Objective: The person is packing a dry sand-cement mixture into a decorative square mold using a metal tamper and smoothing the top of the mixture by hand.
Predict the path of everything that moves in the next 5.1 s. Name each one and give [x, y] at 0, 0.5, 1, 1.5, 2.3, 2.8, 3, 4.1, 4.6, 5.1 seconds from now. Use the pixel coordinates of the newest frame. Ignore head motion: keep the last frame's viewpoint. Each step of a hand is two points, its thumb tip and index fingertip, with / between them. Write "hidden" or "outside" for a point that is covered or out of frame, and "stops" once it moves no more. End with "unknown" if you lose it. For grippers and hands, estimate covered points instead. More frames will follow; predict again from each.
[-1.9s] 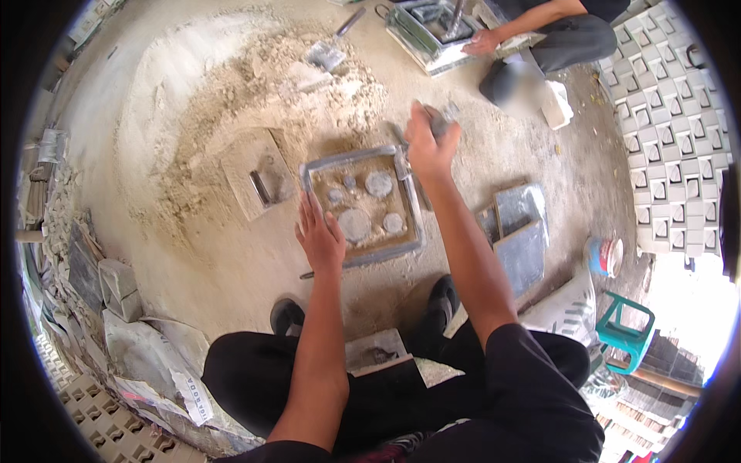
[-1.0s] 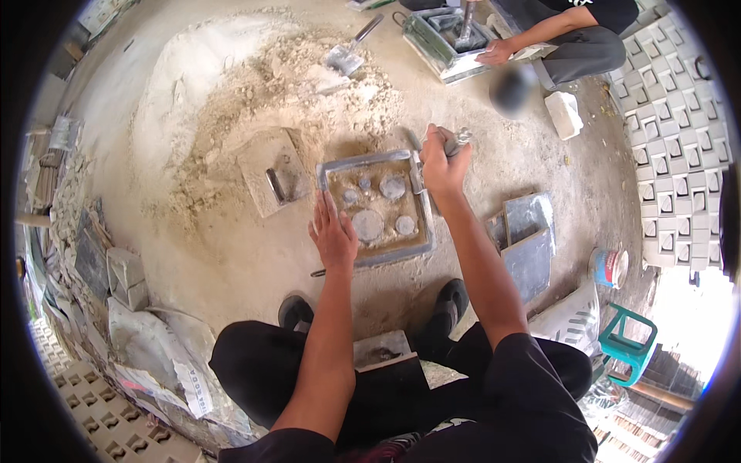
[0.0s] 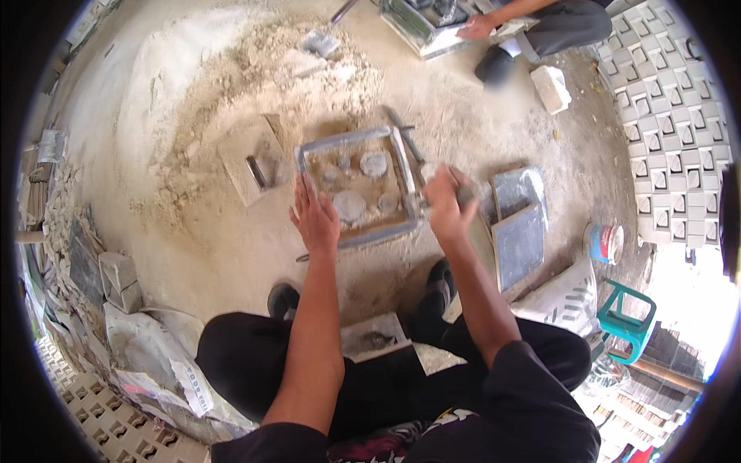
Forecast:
metal tamper rod: [449, 193] [457, 204] [437, 175] [431, 141] [418, 105] [419, 94] [429, 110] [421, 149] [434, 174] [441, 186]
right hand: [440, 171]/[439, 198] [447, 177]/[444, 204] [425, 150]/[431, 177] [422, 118]/[420, 142] [401, 87]/[401, 109] [399, 79]/[404, 102] [404, 88]/[405, 111] [410, 129]/[410, 146] [423, 154]/[428, 178] [432, 174]/[432, 196]

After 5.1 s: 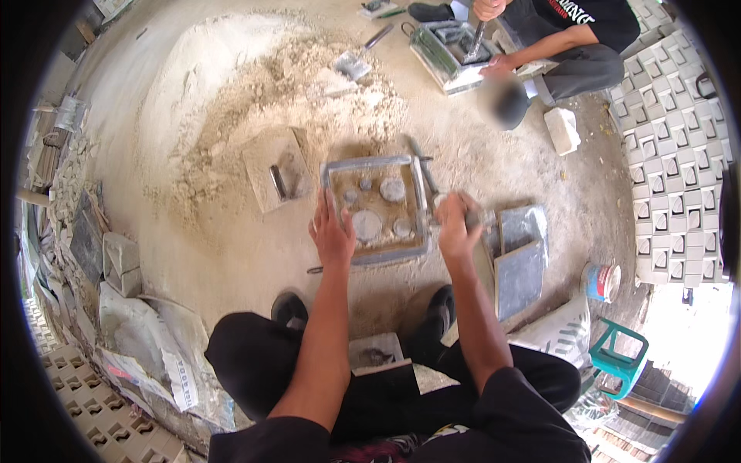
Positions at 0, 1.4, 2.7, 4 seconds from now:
metal tamper rod: [456, 215] [445, 142] [446, 205] [414, 182]
right hand: [449, 203]/[447, 223] [429, 125]/[428, 143] [460, 178]/[446, 198] [408, 158]/[405, 189]

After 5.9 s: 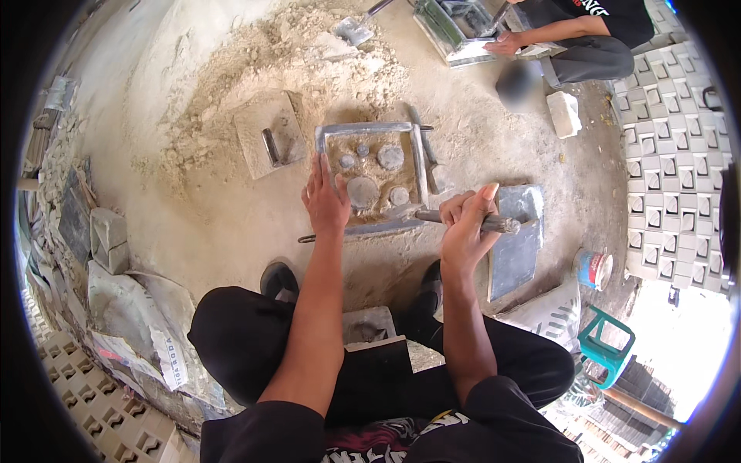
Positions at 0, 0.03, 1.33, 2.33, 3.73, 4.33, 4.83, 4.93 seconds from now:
metal tamper rod: [457, 219] [460, 220] [441, 196] [440, 201] [469, 213] [426, 209] [417, 205] [416, 206]
left hand: [340, 177]/[323, 155] [341, 177]/[323, 155] [344, 158]/[327, 146] [369, 205]/[344, 168] [369, 190]/[343, 162] stops
right hand: [490, 189]/[465, 220] [492, 191]/[467, 221] [458, 158]/[435, 181] [432, 174]/[426, 196] [470, 187]/[463, 216] [422, 183]/[410, 194] [413, 178]/[404, 189] [409, 176]/[400, 184]

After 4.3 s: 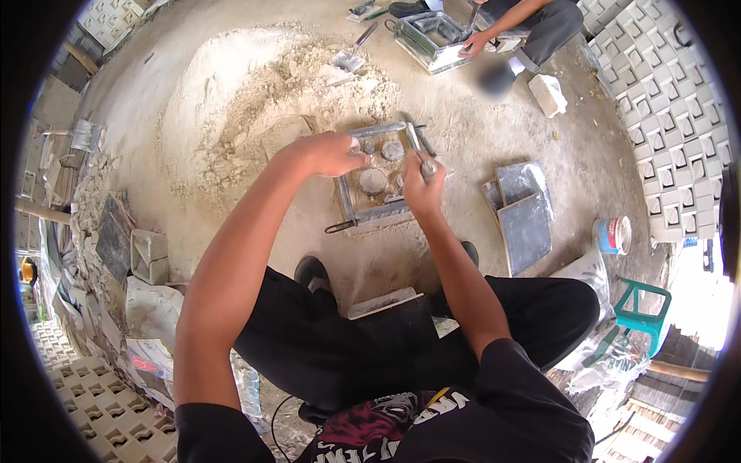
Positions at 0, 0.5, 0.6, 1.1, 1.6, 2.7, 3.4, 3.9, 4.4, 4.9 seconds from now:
metal tamper rod: [420, 174] [413, 172] [413, 175] [398, 181] [381, 170] [401, 173] [421, 179] [398, 182] [415, 174] [430, 172]
left hand: [368, 160]/[347, 153] [368, 158]/[347, 150] [369, 156]/[349, 150] [365, 155]/[350, 147] [349, 149]/[345, 147] [314, 148]/[324, 140] [324, 149]/[337, 141] [326, 150]/[334, 146] [334, 146]/[332, 145] [345, 146]/[335, 140]
right hand: [412, 153]/[406, 164] [405, 150]/[401, 162] [402, 150]/[398, 160] [387, 154]/[380, 168] [362, 142]/[358, 158] [385, 143]/[385, 171] [406, 150]/[403, 172] [384, 152]/[382, 173] [400, 145]/[396, 165] [425, 136]/[425, 163]

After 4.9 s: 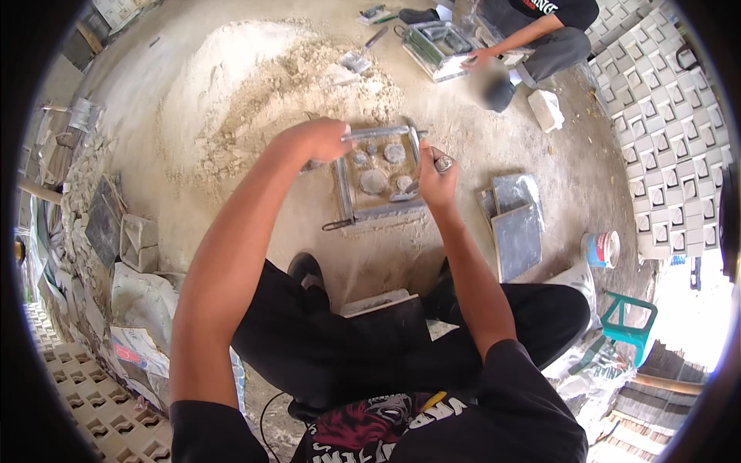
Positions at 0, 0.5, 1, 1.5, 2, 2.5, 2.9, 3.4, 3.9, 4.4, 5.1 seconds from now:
metal tamper rod: [431, 174] [426, 172] [437, 168] [447, 172] [446, 170] [440, 167] [426, 169] [413, 168] [411, 171] [388, 167] [379, 174]
right hand: [428, 139]/[426, 165] [424, 141]/[418, 164] [435, 145]/[431, 169] [445, 148]/[437, 174] [443, 146]/[431, 166] [436, 143]/[423, 154] [424, 135]/[418, 158] [409, 137]/[401, 156] [402, 143]/[393, 159] [377, 143]/[373, 158] [370, 142]/[363, 160]

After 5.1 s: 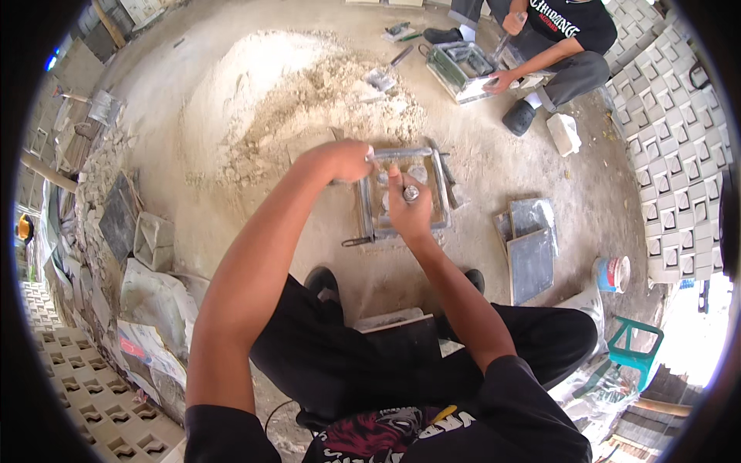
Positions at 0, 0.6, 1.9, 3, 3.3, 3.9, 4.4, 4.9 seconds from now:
metal tamper rod: [406, 197] [414, 201] [417, 192] [421, 188] [409, 172] [396, 153] [378, 151] [394, 138]
left hand: [371, 167]/[363, 161] [369, 166]/[360, 163] [369, 167]/[363, 163] [371, 164]/[360, 159] [364, 159]/[354, 155] [360, 160]/[348, 157] [356, 160]/[341, 158] [338, 164]/[331, 157]
right hand: [400, 165]/[391, 182] [404, 178]/[399, 201] [406, 166]/[400, 190] [419, 155]/[418, 179] [399, 136]/[398, 158] [388, 122]/[389, 149] [359, 146]/[374, 159] [382, 141]/[396, 143]

